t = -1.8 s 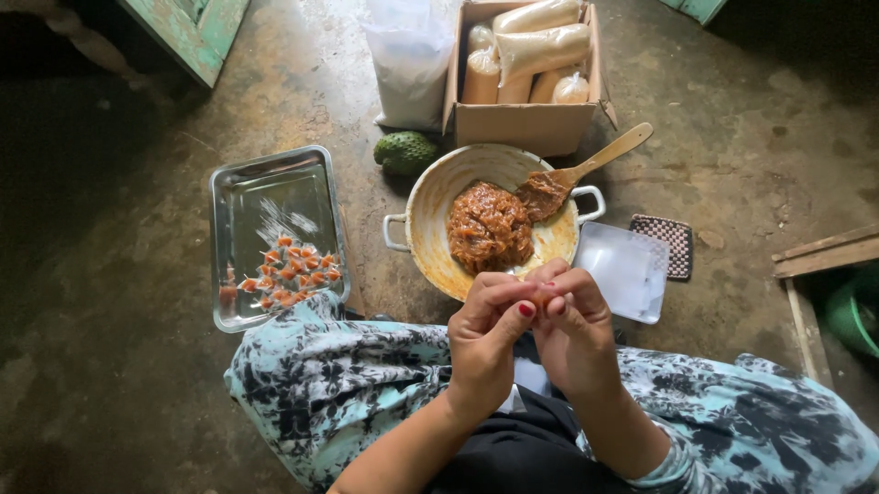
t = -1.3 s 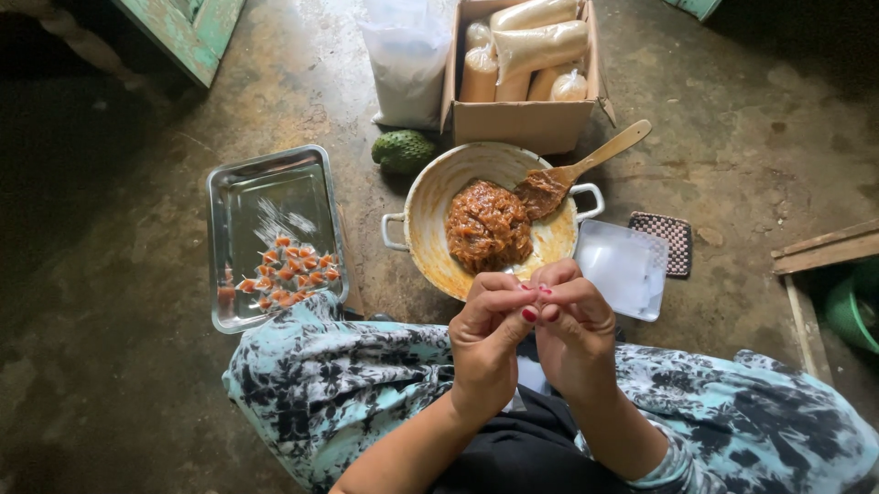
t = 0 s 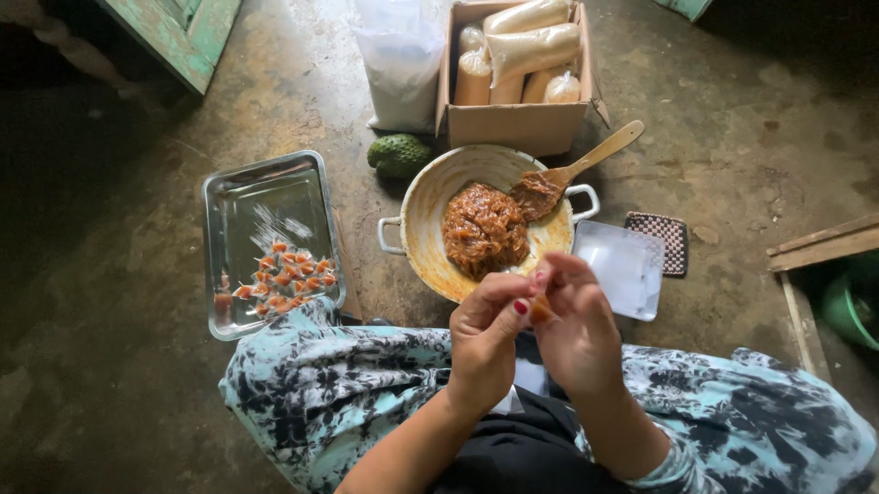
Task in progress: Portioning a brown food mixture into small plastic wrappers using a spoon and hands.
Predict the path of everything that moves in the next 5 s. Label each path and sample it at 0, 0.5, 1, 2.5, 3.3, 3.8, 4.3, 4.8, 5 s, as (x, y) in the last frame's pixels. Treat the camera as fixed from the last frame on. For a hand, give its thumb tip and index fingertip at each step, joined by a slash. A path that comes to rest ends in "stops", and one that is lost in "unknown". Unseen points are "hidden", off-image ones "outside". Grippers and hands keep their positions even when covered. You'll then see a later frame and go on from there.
small metal spoon: hidden hidden hidden (515, 286) (515, 286) (515, 286) (516, 288) (489, 272) (483, 275)
small clear plastic wrapper: hidden hidden hidden hidden hidden (522, 355) (407, 292) (341, 266) (348, 256)
left hand: (525, 304)/(531, 291) (538, 311)/(537, 301) (541, 310)/(541, 298) (445, 278)/(438, 259) (503, 352)/(506, 340) (521, 342)/(521, 338) (396, 282)/(401, 273) (333, 240)/(334, 238) (337, 239)/(337, 237)
right hand: (595, 290)/(550, 260) (557, 309)/(552, 303) (554, 315)/(550, 309) (522, 382)/(521, 359) (533, 361)/(527, 361) (526, 340)/(528, 343) (529, 305)/(534, 293) (509, 283)/(498, 279) (500, 294)/(490, 285)

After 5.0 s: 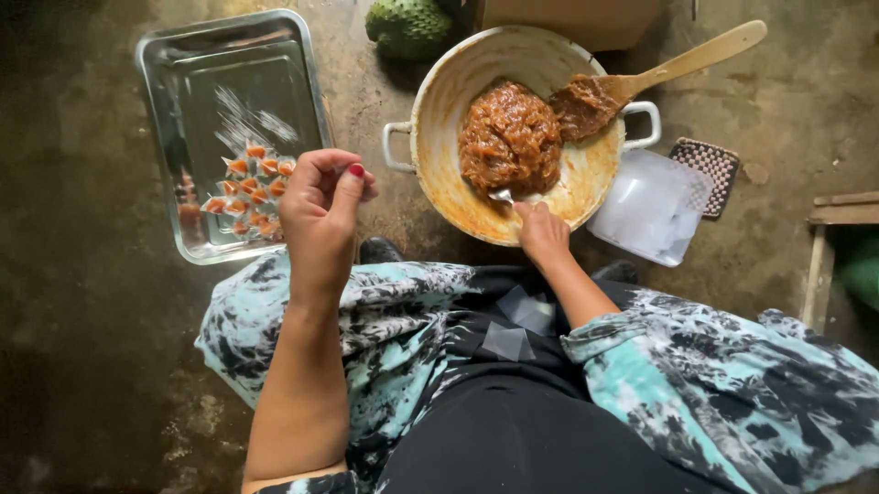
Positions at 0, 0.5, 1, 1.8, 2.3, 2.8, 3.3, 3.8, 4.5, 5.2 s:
small metal spoon: (508, 199) (515, 209) (517, 202) (526, 209) (527, 208) (524, 215) (534, 203) (532, 204) (533, 212) (546, 204)
small clear plastic wrapper: (368, 189) (370, 190) (379, 189) (385, 189) stops
left hand: (354, 166)/(354, 162) (357, 167)/(356, 163) (366, 166)/(368, 162) (370, 167)/(371, 163) stops
right hand: (524, 222)/(513, 209) (535, 222)/(520, 214) (537, 212)/(521, 207) (550, 220)/(532, 215) (549, 220)/(535, 213) (548, 224)/(530, 218) (552, 213)/(542, 208) (552, 213)/(537, 206) (555, 219)/(543, 217) (572, 214)/(556, 209)

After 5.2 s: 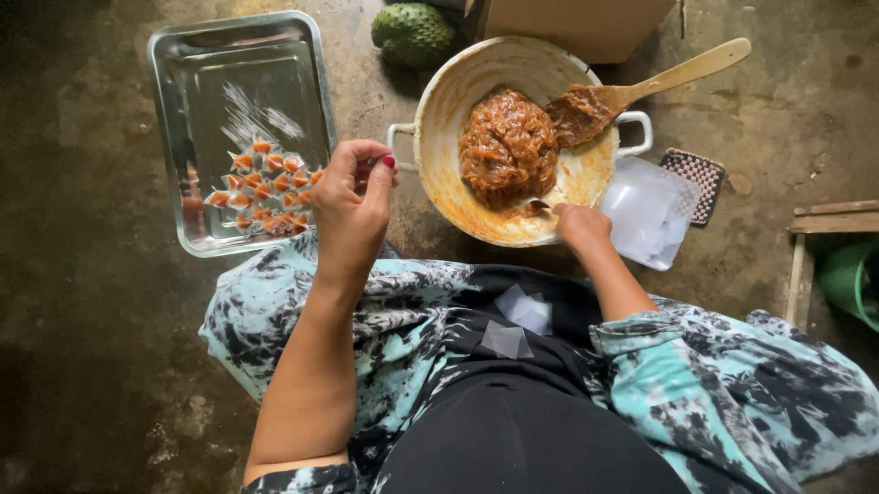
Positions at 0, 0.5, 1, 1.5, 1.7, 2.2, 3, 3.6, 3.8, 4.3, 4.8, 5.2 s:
small metal spoon: (543, 207) (530, 202) (539, 208) (544, 202) (546, 204) (548, 198) (530, 221) (554, 163) (569, 155) (558, 182) (549, 195) (551, 189)
small clear plastic wrapper: (396, 177) (395, 178) (394, 176) (397, 176) (396, 176) (394, 174) (407, 166) (456, 175) (493, 173) (516, 168) (522, 169) (514, 170)
left hand: (385, 157)/(386, 155) (386, 159)/(386, 157) (384, 157)/(384, 155) (386, 160)/(388, 157) (386, 160)/(388, 158) (383, 162)/(386, 158) (393, 163)/(406, 148) (442, 182)/(443, 141) (482, 177)/(477, 134) (521, 186)/(511, 126) (513, 187)/(501, 134) (505, 186)/(491, 139)
right hand: (567, 217)/(551, 212) (560, 219)/(543, 208) (554, 217)/(546, 214) (567, 211)/(555, 206) (565, 217)/(555, 214) (566, 209)/(554, 203) (552, 234)/(537, 228) (583, 203)/(566, 182) (590, 212)/(584, 174) (571, 227)/(567, 195) (552, 235)/(553, 206) (554, 231)/(555, 204)

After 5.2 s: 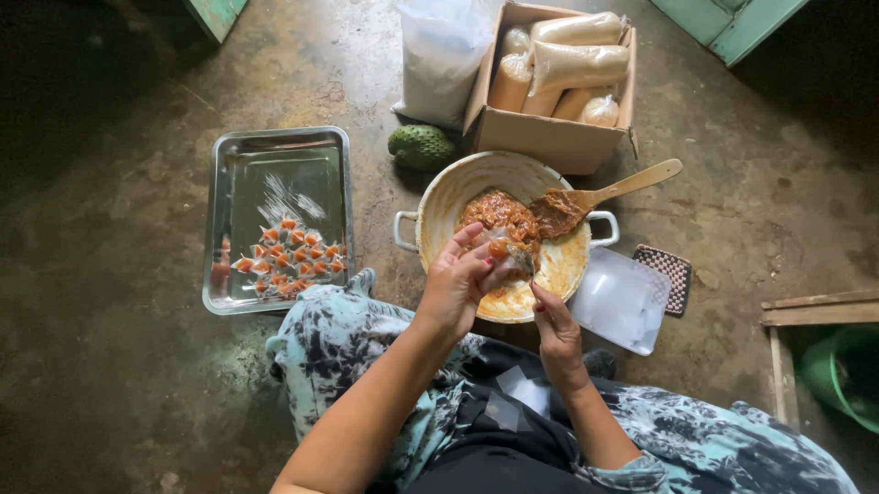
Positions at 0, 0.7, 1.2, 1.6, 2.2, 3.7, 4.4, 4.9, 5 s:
small metal spoon: (530, 270) (532, 295) hidden hidden hidden hidden hidden hidden hidden
small clear plastic wrapper: (497, 251) (476, 241) (495, 256) (500, 269) (506, 281) (519, 276) (507, 282) (507, 275) (509, 284)
left hand: (490, 263)/(479, 227) (462, 250)/(448, 220) (476, 258)/(484, 240) (486, 258)/(494, 254) (494, 271)/(501, 265) (513, 281)/(515, 258) (514, 290)/(514, 263) (497, 262)/(504, 243) (498, 271)/(509, 258)
right hand: (534, 306)/(534, 282) (540, 310)/(542, 305) (512, 273)/(509, 259) (518, 278)/(515, 265) (527, 284)/(513, 264) (536, 281)/(538, 236) (531, 270)/(501, 225) (525, 269)/(517, 268) (525, 273)/(518, 278)

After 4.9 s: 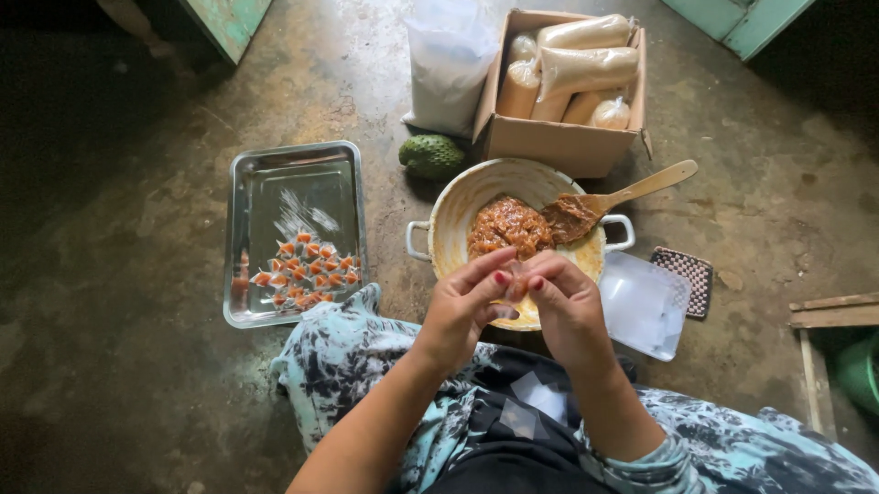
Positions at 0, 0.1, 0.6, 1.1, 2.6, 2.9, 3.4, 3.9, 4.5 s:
small clear plastic wrapper: (515, 285) (518, 294) (520, 284) (516, 275) (528, 269) (535, 276) stops
left hand: (504, 273)/(512, 253) (507, 281)/(518, 268) (505, 272)/(511, 265) (506, 271)/(509, 256) (515, 264)/(518, 246) (525, 274)/(524, 257) (522, 274)/(523, 259) (518, 268)/(525, 257) (527, 277)/(525, 265)
right hand: (532, 279)/(525, 278) (533, 283)/(526, 288) (535, 286)/(534, 260) (531, 282)/(526, 259) (547, 265)/(539, 262) (547, 270)/(545, 270) (554, 272)/(540, 263) (576, 268)/(541, 247) (542, 276)/(538, 271)

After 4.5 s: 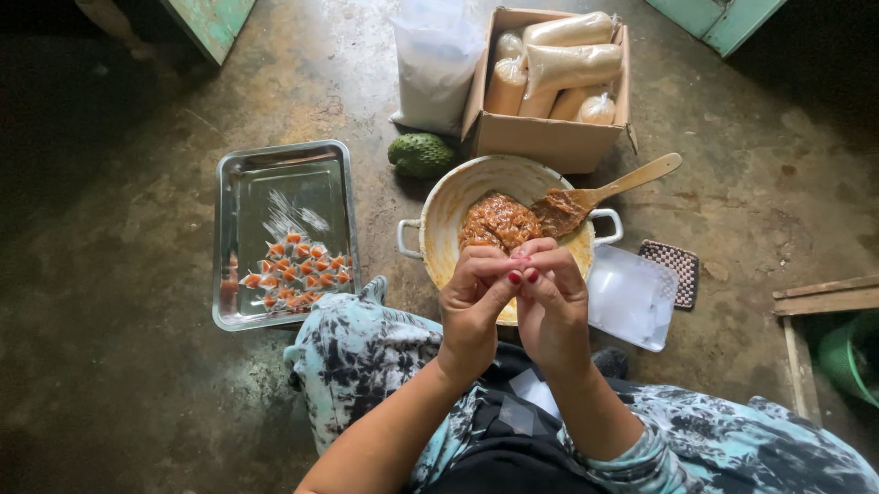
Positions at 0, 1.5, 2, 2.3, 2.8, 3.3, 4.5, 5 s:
small clear plastic wrapper: hidden hidden hidden hidden (529, 364) (514, 339) (387, 265) (392, 249)
left hand: (517, 272)/(515, 260) (243, 235)/(231, 227) (524, 332)/(526, 315) (521, 345)/(524, 336) (542, 366)/(533, 339) (508, 323)/(514, 328) (372, 255)/(380, 239) (369, 247)/(373, 237)
right hand: (532, 271)/(527, 266) (527, 407)/(528, 379) (528, 393)/(533, 380) (534, 385)/(535, 389) (543, 371)/(530, 343) (519, 344)/(521, 319) (564, 344)/(564, 332) (550, 313)/(548, 309)

